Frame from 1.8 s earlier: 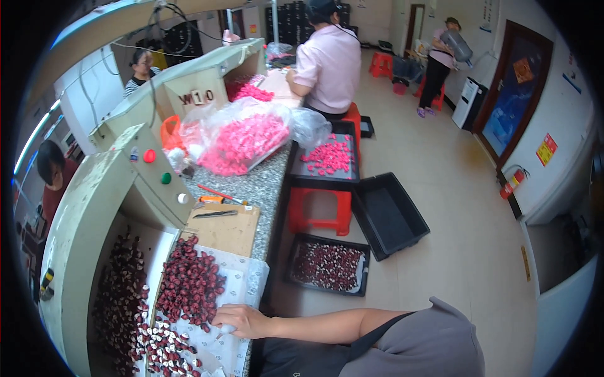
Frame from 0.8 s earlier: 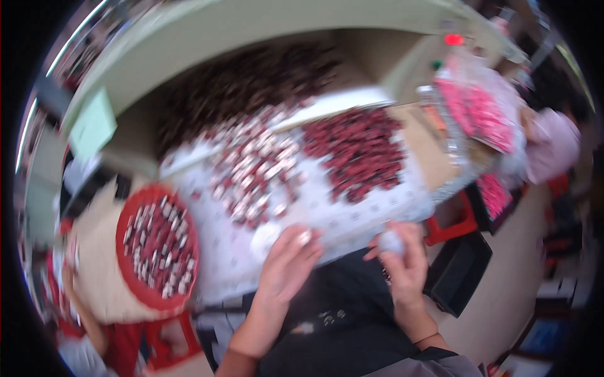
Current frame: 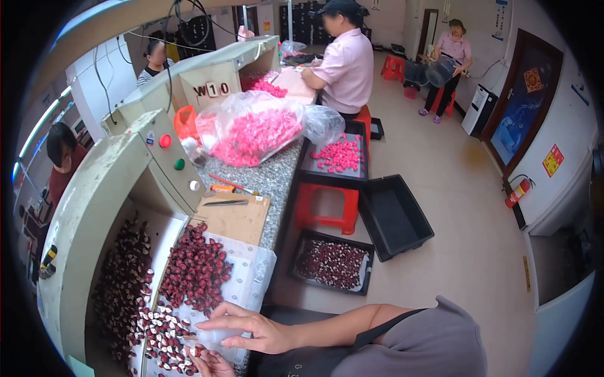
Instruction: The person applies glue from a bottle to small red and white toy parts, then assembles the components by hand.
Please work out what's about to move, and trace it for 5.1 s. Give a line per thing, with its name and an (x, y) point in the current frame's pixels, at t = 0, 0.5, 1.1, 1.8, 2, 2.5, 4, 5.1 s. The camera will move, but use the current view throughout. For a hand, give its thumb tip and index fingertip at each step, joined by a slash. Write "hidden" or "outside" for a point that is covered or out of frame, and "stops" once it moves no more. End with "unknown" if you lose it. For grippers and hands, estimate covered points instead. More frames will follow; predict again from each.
translucent glue bottle: (217, 334) (232, 336) (254, 350) (256, 361) (256, 360) (256, 360) (235, 309) (248, 343)
red toy head with white face: (195, 352) (210, 359) (225, 348) (229, 351) (230, 350) (231, 350) (201, 362) (200, 339)
left hand: (194, 362)/(191, 349) (210, 368)/(201, 352) (220, 358)/(218, 339) (224, 361)/(224, 341) (225, 361)/(226, 341) (226, 360)/(226, 341) (199, 373)/(193, 355) (200, 352)/(197, 333)
right hand: (227, 348)/(201, 326) (242, 343)/(231, 324) (259, 367)/(251, 338) (265, 376)/(254, 357) (264, 375)/(254, 356) (264, 375)/(252, 356) (232, 316)/(223, 304) (243, 357)/(235, 349)

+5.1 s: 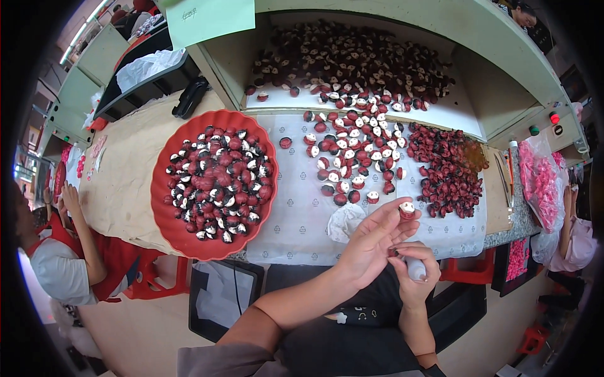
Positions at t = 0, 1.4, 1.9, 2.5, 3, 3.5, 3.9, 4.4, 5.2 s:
translucent glue bottle: (415, 269) (431, 277) (446, 270) (438, 283) (433, 290) (427, 291) (449, 271) stops
red toy head with white face: (407, 210) (414, 245) (416, 247) (422, 255) (413, 266) (407, 265) (281, 230) hidden hidden
dark red and black toy cap piece: (394, 253) (418, 244) (417, 249) (424, 257) (418, 269) (411, 268) (285, 228) hidden hidden
left hand: (391, 216)/(406, 200) (405, 246)/(413, 236) (407, 251)/(412, 235) (418, 267)/(422, 244) (408, 271)/(413, 256) (405, 275)/(414, 257) (287, 232)/(290, 221) (207, 164)/(200, 148) (288, 136)/(293, 131)
right hand: (385, 260)/(398, 252) (412, 252)/(428, 244) (418, 256)/(425, 249) (422, 261)/(433, 257) (409, 275)/(424, 264) (404, 273)/(419, 265) (428, 256)/(441, 247) (427, 254)/(438, 246) (431, 259)/(440, 249)

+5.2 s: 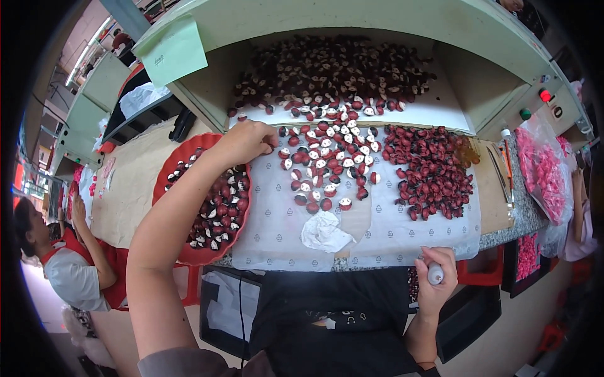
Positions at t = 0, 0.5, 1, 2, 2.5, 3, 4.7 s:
translucent glue bottle: (435, 273) (438, 281) (443, 270) (428, 232) (409, 93) (385, 79) (304, 108)
red toy head with white face: hidden hidden (360, 236) (356, 222) (345, 221) stops
left hand: (270, 150)/(275, 144) (378, 174)/(380, 169) (361, 245)/(375, 230) (348, 231)/(357, 213) (338, 232)/(346, 212) (339, 232)/(347, 213) (343, 230)/(352, 210)
right hand: (417, 262)/(425, 251) (418, 268)/(429, 258) (428, 267)/(453, 254) (411, 227)/(424, 217) (398, 95)/(396, 88) (370, 80)/(373, 77) (308, 114)/(294, 99)

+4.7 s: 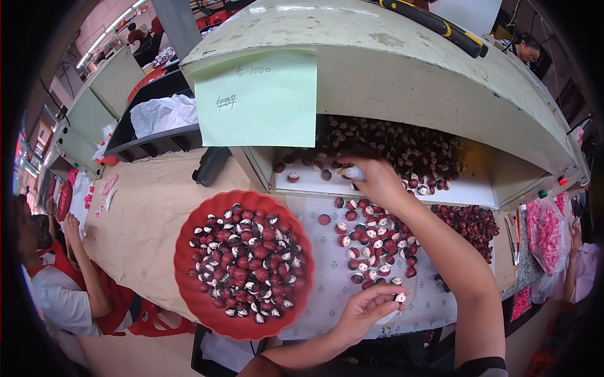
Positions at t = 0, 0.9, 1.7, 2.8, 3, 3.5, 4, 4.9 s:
translucent glue bottle: (354, 173) (395, 146) (397, 165) (450, 270) (428, 302) (458, 318) (453, 321) (475, 332)
red toy head with white face: (400, 298) (394, 298) (394, 298) (391, 283) (389, 263) hidden hidden hidden
red and black toy head shell: (324, 220) (324, 220) (324, 220) (324, 220) (324, 220) hidden hidden (406, 313)
small white toy face piece: hidden hidden hidden (428, 265) (420, 293) stops
left hand: (394, 307)/(402, 289) (386, 308)/(393, 289) (387, 308)/(394, 289) (385, 293)/(387, 276) (388, 272)/(392, 257) (342, 208)/(345, 198) (303, 198)/(308, 194) (409, 321)/(418, 305)
right hand: (357, 180)/(344, 161) (389, 154)/(379, 141) (396, 167)/(386, 154) (432, 270)/(437, 263) (424, 301)/(427, 293) (444, 311)/(453, 305) (439, 319)/(457, 303) (472, 341)/(480, 325)

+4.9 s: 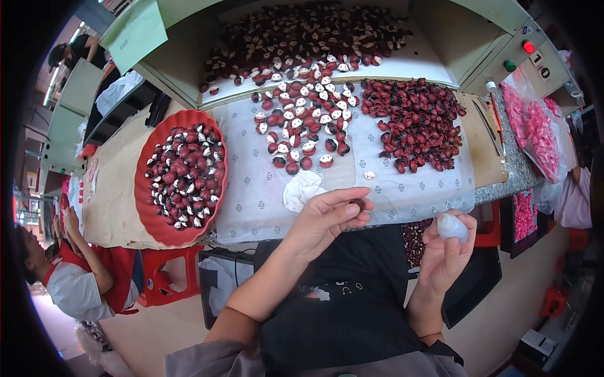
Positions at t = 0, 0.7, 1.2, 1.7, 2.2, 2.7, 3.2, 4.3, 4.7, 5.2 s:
translucent glue bottle: (452, 227) (428, 247) (401, 257) (401, 255) (394, 256) (401, 257) (416, 196) (408, 192) (406, 206) (414, 222)
red and black toy head shell: (357, 205) (360, 212) (360, 219) (362, 219) (360, 213) (363, 213) (320, 192) (311, 185) (332, 188) (366, 204)
small white toy face piece: (369, 174) (369, 174) (369, 174) (369, 174) (369, 174) (369, 174) (369, 174) (381, 183) (391, 182) (372, 203)
left hand: (354, 209)/(366, 191) (342, 208)/(364, 196) (343, 207)/(366, 207) (345, 207)/(368, 208) (348, 212)/(361, 199) (358, 220)/(364, 203) (303, 196)/(318, 174) (288, 189)/(308, 171) (309, 189)/(329, 172) (349, 201)/(366, 191)
right hand: (448, 239)/(458, 219) (411, 261)/(447, 239) (373, 268)/(418, 252) (371, 267)/(417, 250) (369, 263)/(405, 254) (374, 266)/(413, 248) (395, 192)/(407, 184) (398, 188)/(387, 173) (398, 199)/(394, 186) (376, 211)/(381, 203)

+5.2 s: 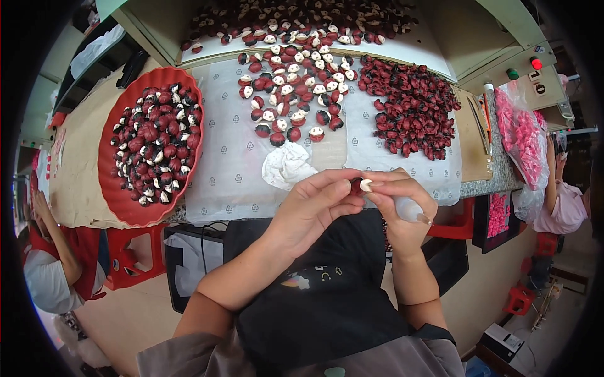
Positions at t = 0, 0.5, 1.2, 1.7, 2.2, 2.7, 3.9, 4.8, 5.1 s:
translucent glue bottle: (410, 210) (398, 222) (364, 217) (363, 216) (399, 202) hidden hidden (391, 246) (371, 244)
red and black toy head shell: (356, 186) (358, 193) hidden hidden (363, 194) hidden hidden hidden (349, 219)
small white toy face piece: (366, 186) (362, 192) hidden hidden (361, 196) (365, 166) hidden hidden (360, 218)
left hand: (341, 182)/(358, 172) (347, 192)/(360, 185) (311, 188)/(314, 180) (326, 196)/(331, 180) (359, 202)/(368, 187) (366, 171)/(369, 160) (380, 204)/(387, 195) (361, 213)/(376, 219) (336, 212)/(355, 207)
right hand: (369, 195)/(375, 187) (366, 199)/(370, 195) (350, 211)/(363, 196) (335, 212)/(346, 190) (371, 197)/(375, 180) (369, 174)/(369, 168) (379, 202)/(401, 190) (369, 229)/(382, 212) (354, 228)/(364, 214)

